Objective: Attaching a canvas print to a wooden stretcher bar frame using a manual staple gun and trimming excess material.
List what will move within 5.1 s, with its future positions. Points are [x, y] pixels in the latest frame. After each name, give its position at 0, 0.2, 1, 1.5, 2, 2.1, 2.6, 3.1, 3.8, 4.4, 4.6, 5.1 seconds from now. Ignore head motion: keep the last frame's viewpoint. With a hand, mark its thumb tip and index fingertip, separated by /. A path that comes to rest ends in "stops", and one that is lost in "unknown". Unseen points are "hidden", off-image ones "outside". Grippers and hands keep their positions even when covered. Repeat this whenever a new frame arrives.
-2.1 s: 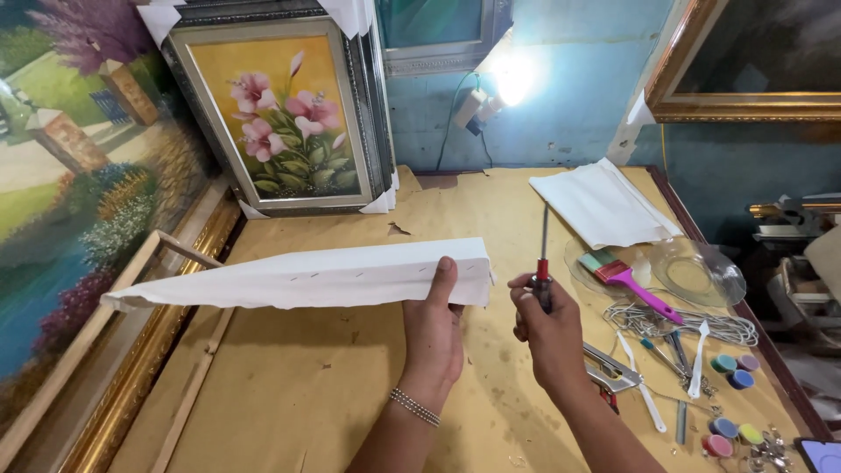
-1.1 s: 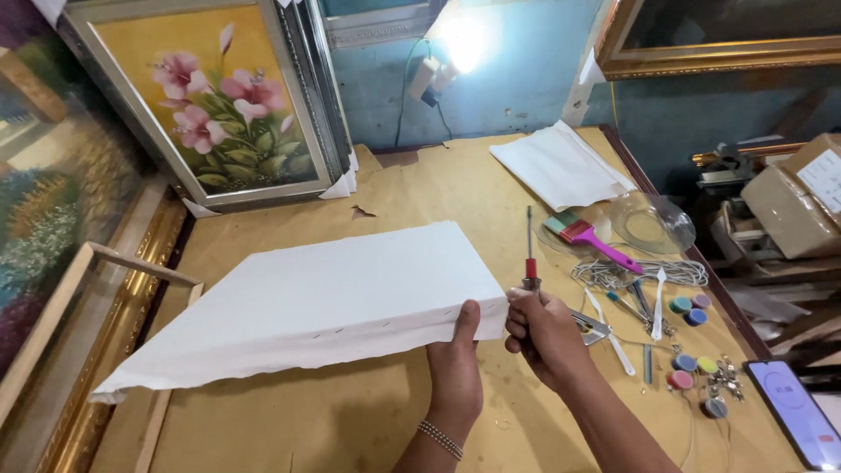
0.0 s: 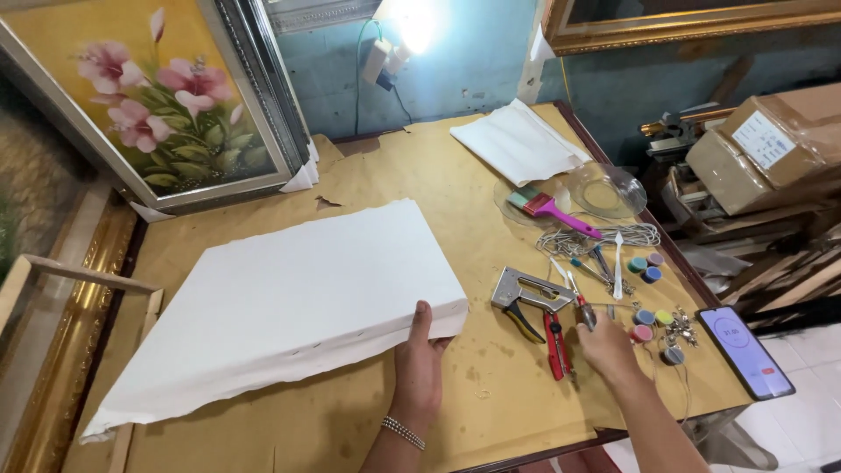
white stretched canvas: [302, 302] [299, 300] [354, 276] [380, 264] [378, 260] [379, 252] [374, 254] [379, 259] [391, 256] [392, 250] [398, 254] [413, 243]
screwdriver with clear and red handle: [581, 302] [569, 313] [533, 322] stops
metal staple gun: [526, 297] [526, 297] [526, 297] [526, 297] [526, 297] [526, 297] [526, 297] [504, 281] [418, 294] [467, 318] [474, 324] [432, 385]
left hand: [423, 303]/[433, 293] [425, 297]/[427, 286] [325, 328]/[354, 327] [375, 309]/[388, 305] [375, 319]/[366, 292] [378, 320]/[374, 298] [376, 273]/[390, 309] [385, 284]/[374, 341] [404, 280]/[429, 300] [413, 273]/[393, 333] [420, 281]/[403, 339] [435, 314]/[436, 294]
right hand: [581, 328]/[581, 333] [555, 315]/[572, 298] [455, 256]/[439, 266] [404, 292]/[401, 302] [386, 292]/[389, 308] [385, 293]/[402, 312] [422, 337]/[418, 317] [500, 292]/[524, 298] [432, 302]/[428, 295] [471, 325]/[474, 329] [476, 344]/[497, 330] [449, 242]/[456, 267]

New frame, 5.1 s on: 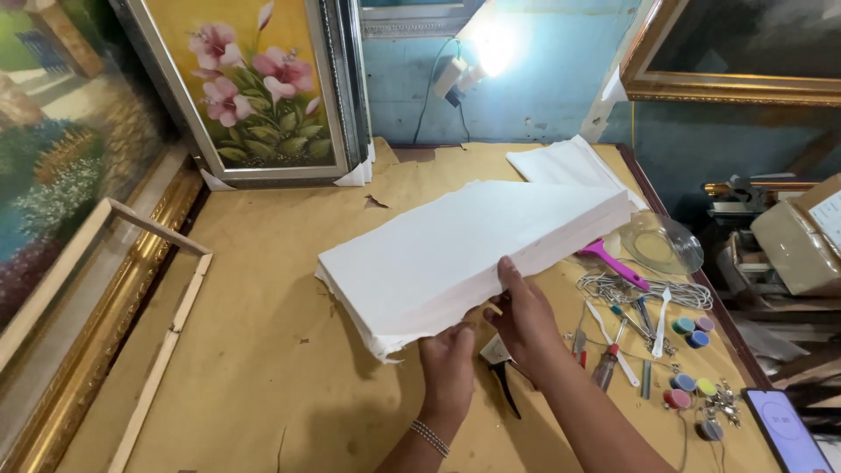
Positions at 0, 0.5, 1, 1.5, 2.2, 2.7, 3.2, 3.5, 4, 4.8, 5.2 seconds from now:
white stretched canvas: [467, 252] [463, 251] [450, 251] [443, 240] [448, 245] [441, 240] [442, 245] [444, 240] [448, 224] [433, 216] [438, 222]
screwdriver with clear and red handle: [612, 352] [612, 352] [612, 352] [612, 352] [612, 352] [612, 352] [612, 352] [612, 352] [613, 332] [564, 232] [494, 251]
metal staple gun: [501, 361] [501, 361] [501, 361] [498, 341] [459, 306] [468, 355] [496, 347] [506, 356] stops
left hand: [475, 326]/[480, 307] [440, 330]/[438, 309] [442, 299]/[453, 305] [439, 289]/[452, 293] [449, 298]/[460, 293] [429, 293]/[429, 351] [437, 297]/[446, 302] [442, 294]/[454, 287] [431, 279]/[441, 260] [406, 259]/[431, 253] [410, 265]/[433, 253]
right hand: [502, 258]/[505, 284] [448, 301]/[463, 326] [458, 309]/[455, 328] [501, 351]/[519, 365] [478, 306]/[491, 336] [480, 330]/[484, 363] [488, 372]/[510, 353] [566, 341]/[577, 343] [594, 340]/[620, 367] [546, 223]/[550, 212] [470, 256]/[472, 250]

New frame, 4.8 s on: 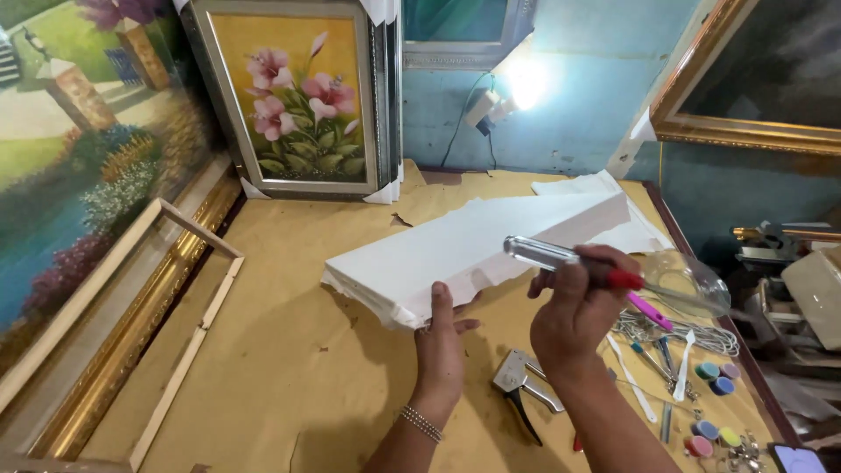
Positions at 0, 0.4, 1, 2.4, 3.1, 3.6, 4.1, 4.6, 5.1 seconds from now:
white stretched canvas: [467, 247] [471, 253] [475, 268] [433, 277] [438, 272] [423, 274] [424, 270] [450, 262] [459, 265]
screwdriver with clear and red handle: [615, 277] [537, 287] [643, 388] [623, 410] stops
metal staple gun: [524, 388] [524, 388] [524, 388] [524, 388] [513, 372] [435, 380] [482, 393] [510, 400] [515, 432]
left hand: [439, 286]/[460, 282] [442, 292]/[463, 282] [481, 312]/[481, 308] [409, 350]/[384, 345] [409, 336]/[393, 327] [405, 342]/[406, 327] [405, 337]/[401, 315] [444, 337]/[452, 340] [467, 343]/[472, 331]
right hand: [580, 264]/[582, 254] [499, 288]/[501, 282] [629, 398]/[646, 418] [423, 365]/[446, 382] [526, 396]/[487, 370] [446, 363]/[459, 401] [489, 343]/[489, 396] [495, 415]/[519, 405] [489, 339]/[499, 323]

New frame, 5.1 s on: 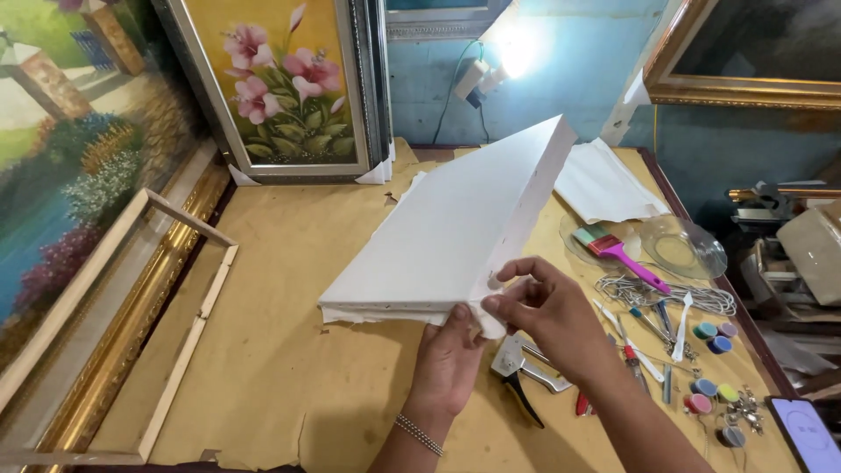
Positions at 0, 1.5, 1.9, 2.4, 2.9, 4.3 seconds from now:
white stretched canvas: [453, 230] [447, 218] [450, 228] [452, 227] [454, 228] [453, 254]
metal staple gun: [524, 372] [524, 372] [512, 364] [546, 314] [522, 317] [518, 372]
left hand: [465, 307]/[470, 296] [465, 284]/[456, 292] [476, 292]/[463, 295] [485, 299]/[471, 290] [449, 294]/[462, 280] [451, 334]/[463, 334]
right hand: [487, 301]/[496, 286] [490, 314]/[464, 289] [502, 384]/[527, 358] [569, 352]/[530, 323] [525, 302]/[558, 327] [509, 386]/[522, 388]

